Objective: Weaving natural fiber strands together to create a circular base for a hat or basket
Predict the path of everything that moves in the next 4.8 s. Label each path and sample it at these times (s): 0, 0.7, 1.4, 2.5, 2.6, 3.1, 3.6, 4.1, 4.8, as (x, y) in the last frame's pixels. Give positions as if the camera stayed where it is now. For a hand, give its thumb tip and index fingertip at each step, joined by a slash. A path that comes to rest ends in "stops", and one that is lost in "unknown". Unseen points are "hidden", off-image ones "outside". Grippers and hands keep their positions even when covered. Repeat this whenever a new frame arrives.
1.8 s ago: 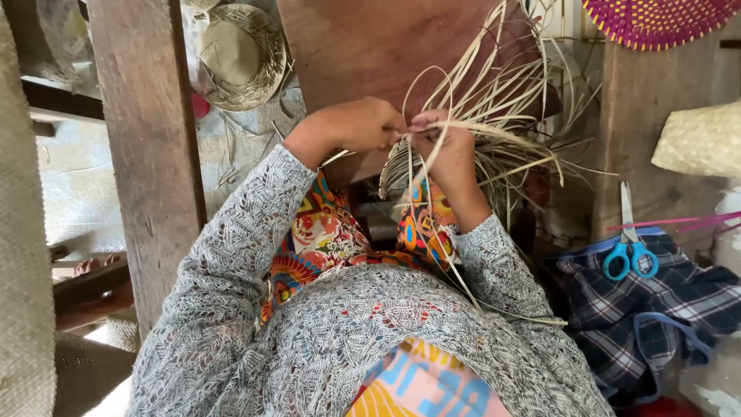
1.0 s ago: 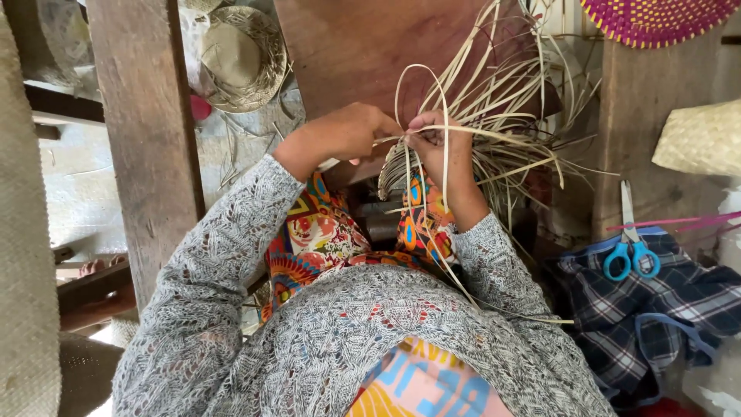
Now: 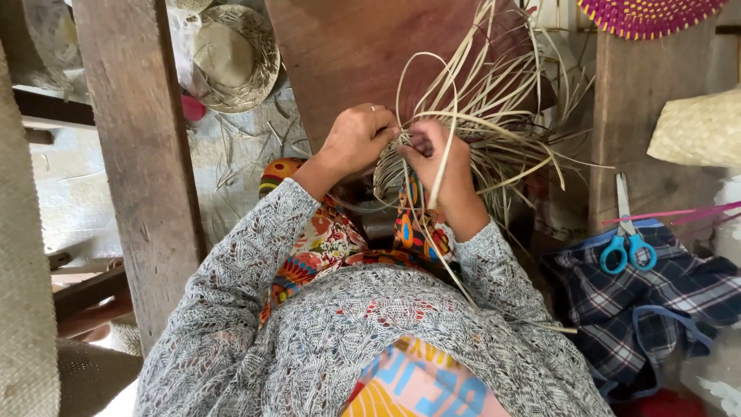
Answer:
left hand: (398, 133)/(391, 134) (401, 139)/(395, 141) (405, 137)/(402, 133) (402, 136)/(403, 134) (399, 139)/(404, 137) (406, 137)/(404, 137) (404, 134)/(404, 127) stops
right hand: (403, 147)/(412, 132) (408, 128)/(409, 126) (418, 124)/(416, 126) (424, 131)/(421, 137) (440, 112)/(440, 124) (422, 128)/(409, 117) (416, 112)/(415, 110) (431, 109)/(433, 108) (420, 150)/(425, 159)

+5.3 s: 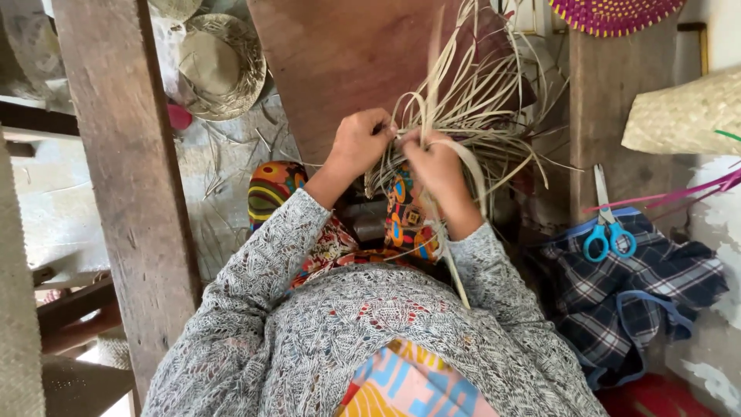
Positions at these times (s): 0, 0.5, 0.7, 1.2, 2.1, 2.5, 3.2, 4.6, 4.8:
left hand: (397, 131)/(393, 129) (399, 134)/(397, 125) (398, 134)/(398, 121) (399, 138)/(394, 135) (401, 135)/(397, 131) (397, 135)/(398, 125) (377, 140)/(357, 150) (387, 137)/(385, 137) (391, 137)/(391, 136)
right hand: (403, 150)/(399, 146) (441, 110)/(441, 105) (400, 135)/(404, 122) (422, 102)/(429, 105) (417, 140)/(408, 132) (403, 129)/(397, 125) (389, 160)/(377, 152) (396, 133)/(396, 100) (384, 161)/(385, 161)

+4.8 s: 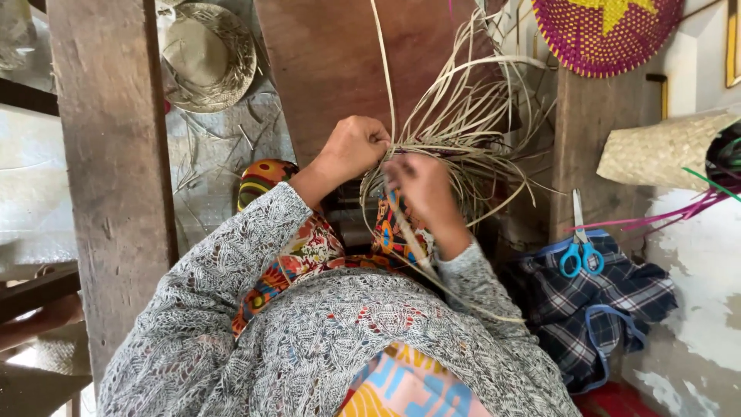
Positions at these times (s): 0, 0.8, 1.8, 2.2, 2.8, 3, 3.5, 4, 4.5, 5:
right hand: (385, 169)/(385, 169) (409, 138)/(404, 139) (419, 155)/(419, 144) (395, 144)/(396, 137) (395, 141)/(399, 137) (393, 139)/(405, 140) (395, 145)/(402, 142) (430, 153)/(430, 144) (410, 147)/(412, 137) (408, 153)/(408, 151)

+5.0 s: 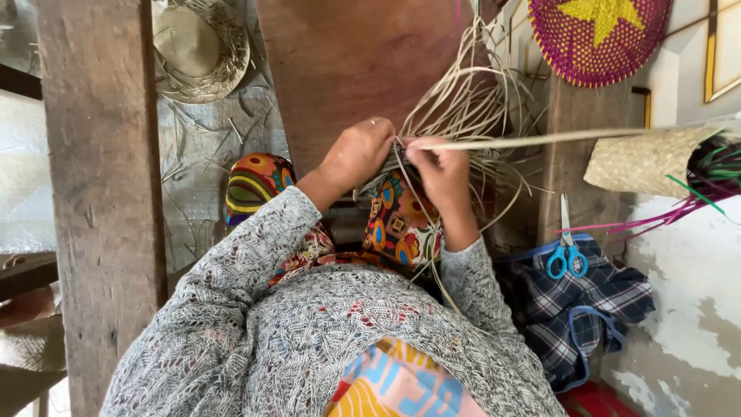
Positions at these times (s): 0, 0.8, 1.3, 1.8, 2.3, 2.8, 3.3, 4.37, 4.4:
right hand: (404, 149)/(404, 147) (388, 154)/(396, 153) (476, 116)/(486, 112) (409, 125)/(409, 122) (411, 133)/(415, 136) (415, 139)/(412, 136) (416, 145)/(413, 134) (423, 125)/(421, 122) (427, 125)/(425, 121)

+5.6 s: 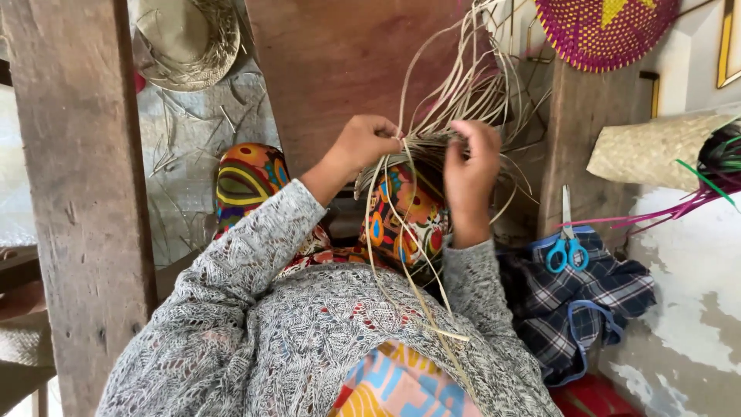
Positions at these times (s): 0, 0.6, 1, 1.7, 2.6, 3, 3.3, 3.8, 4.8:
partly woven straw piece with loose strands: (423, 145) (433, 161) (443, 168) (421, 154) (410, 143) (404, 144) (398, 145) (402, 147) (395, 146)
left hand: (405, 148)/(403, 136) (410, 92)/(431, 97) (470, 62)/(508, 77) outside (382, 109)/(376, 103) (336, 49)/(333, 54) (376, 151)/(365, 138) (377, 147)/(372, 141) (367, 131)/(360, 125)
right hand: (455, 141)/(452, 123) (445, 146)/(452, 145) (458, 169)/(458, 170) (433, 136)/(427, 134) (376, 256)/(379, 251) (456, 286)/(457, 280) (426, 258)/(420, 250) (386, 150)/(378, 141) (257, 245)/(246, 245)

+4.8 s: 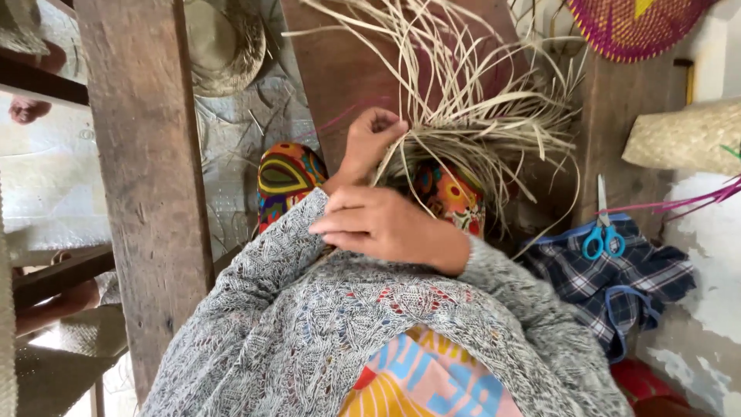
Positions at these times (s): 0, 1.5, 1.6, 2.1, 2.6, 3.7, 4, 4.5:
left hand: (405, 124)/(398, 119) (400, 140)/(397, 134) (400, 140)/(398, 135) (396, 139)/(395, 135) (398, 141)/(390, 141) (402, 141)/(406, 138) (402, 146)/(406, 142) (404, 140)/(409, 136)
right hand: (322, 234)/(313, 234) (422, 123)/(412, 81) (415, 125)/(407, 78) (416, 136)/(399, 92) (415, 138)/(406, 105) (403, 151)/(411, 147) (411, 145)/(407, 146) (423, 134)/(419, 129)

